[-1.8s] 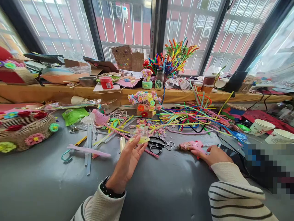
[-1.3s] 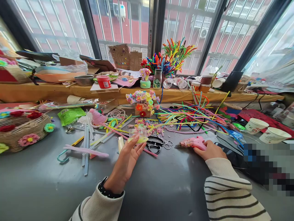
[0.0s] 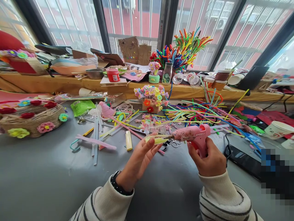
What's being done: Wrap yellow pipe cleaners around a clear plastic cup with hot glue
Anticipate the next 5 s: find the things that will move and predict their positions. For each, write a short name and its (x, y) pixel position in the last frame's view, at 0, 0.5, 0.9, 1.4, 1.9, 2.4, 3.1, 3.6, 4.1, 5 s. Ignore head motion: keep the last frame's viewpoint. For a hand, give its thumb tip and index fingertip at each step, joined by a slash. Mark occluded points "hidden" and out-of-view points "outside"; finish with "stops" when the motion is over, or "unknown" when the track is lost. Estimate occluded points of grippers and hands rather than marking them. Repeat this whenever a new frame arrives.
right hand: (189, 143)/(197, 145) (190, 143)/(196, 144) (190, 142)/(197, 144) (192, 142)/(197, 142) (193, 142)/(197, 141) (195, 142)/(198, 143) (195, 142)/(199, 143) (195, 142)/(199, 143) (197, 142)/(200, 143) (199, 142)/(200, 144)

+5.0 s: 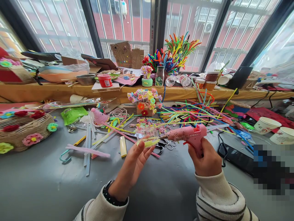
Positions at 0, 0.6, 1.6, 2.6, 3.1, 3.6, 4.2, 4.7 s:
left hand: (143, 139)/(150, 136) (142, 140)/(149, 137) (140, 137)/(149, 133) (139, 137)/(149, 134) (137, 137)/(148, 133) stops
right hand: (192, 144)/(194, 145) (192, 144)/(194, 145) (186, 144)/(195, 148) (189, 144)/(195, 148) stops

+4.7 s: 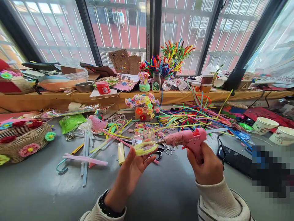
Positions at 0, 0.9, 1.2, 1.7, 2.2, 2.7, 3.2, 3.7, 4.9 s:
right hand: (188, 148)/(193, 150) (190, 149)/(194, 150) (189, 149)/(194, 150) (191, 148)/(194, 152) (186, 149)/(194, 153) (187, 149)/(195, 156) (186, 150)/(195, 156) (187, 149)/(195, 155) (189, 149)/(195, 154)

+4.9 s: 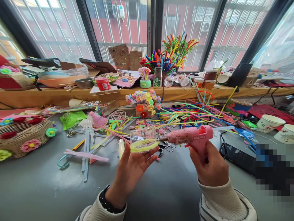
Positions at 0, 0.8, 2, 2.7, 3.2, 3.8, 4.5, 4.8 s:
clear plastic cup with yellow trim: (144, 141) (131, 134) (126, 132) (130, 134) (133, 137) (136, 139) (138, 142) (142, 150)
pink hot glue gun: (195, 137) (204, 136) hidden (205, 156) stops
yellow pipe cleaner: hidden hidden hidden (186, 99) (235, 133) (179, 144) (181, 146) (178, 152)
left hand: (128, 140)/(149, 138) (117, 135)/(141, 134) (117, 136)/(136, 133) (121, 136)/(138, 131) (123, 137)/(139, 131) (128, 137)/(140, 134) (132, 139)/(141, 138) (136, 140)/(144, 143)
right hand: (191, 147)/(197, 151) (199, 143)/(210, 139) (160, 123)/(160, 120) (179, 86)/(182, 86) (219, 154)/(211, 148) (179, 143)/(178, 142) (182, 146)/(181, 143) (169, 141)/(164, 139)

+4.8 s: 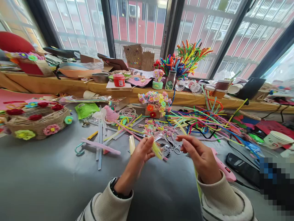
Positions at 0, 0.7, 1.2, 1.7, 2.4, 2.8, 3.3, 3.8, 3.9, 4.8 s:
clear plastic cup with yellow trim: (160, 147) (168, 144) (163, 152) (173, 142) (175, 146) (171, 148) (175, 156) stops
yellow pipe cleaner: (192, 153) (183, 152) (178, 152) (187, 160) (190, 162) (187, 163) (191, 162) (182, 166) (193, 157) (181, 170)
left hand: (152, 137)/(156, 141) (160, 144)/(165, 140) (157, 142)/(164, 140) (114, 134)/(118, 120) (95, 190)/(139, 137) unknown
right hand: (184, 142)/(178, 139) (176, 141)/(175, 137) (173, 143)/(170, 140) (176, 140)/(175, 146) (180, 143)/(179, 148) (177, 145)/(176, 149) (176, 149)/(177, 144) (172, 166)/(172, 173) (183, 165)/(180, 167) (167, 200)/(167, 185)

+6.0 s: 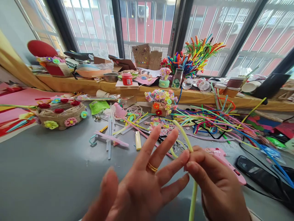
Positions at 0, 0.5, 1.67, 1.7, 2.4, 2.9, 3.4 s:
yellow pipe cleaner: (193, 159) (187, 170) (192, 161) (192, 161) (197, 160) (223, 160) (229, 176)
left hand: (112, 155)/(160, 126) (149, 164)/(150, 126) (149, 180)/(160, 137) (149, 180)/(160, 137) (153, 180)/(160, 133) (148, 159)/(142, 148) (171, 151)/(177, 147)
right hand: (188, 165)/(189, 176) (174, 173)/(178, 188) (181, 172)/(181, 177) (181, 172)/(181, 177) (183, 171)/(183, 178) (221, 168)/(217, 179) (222, 185)/(212, 175)

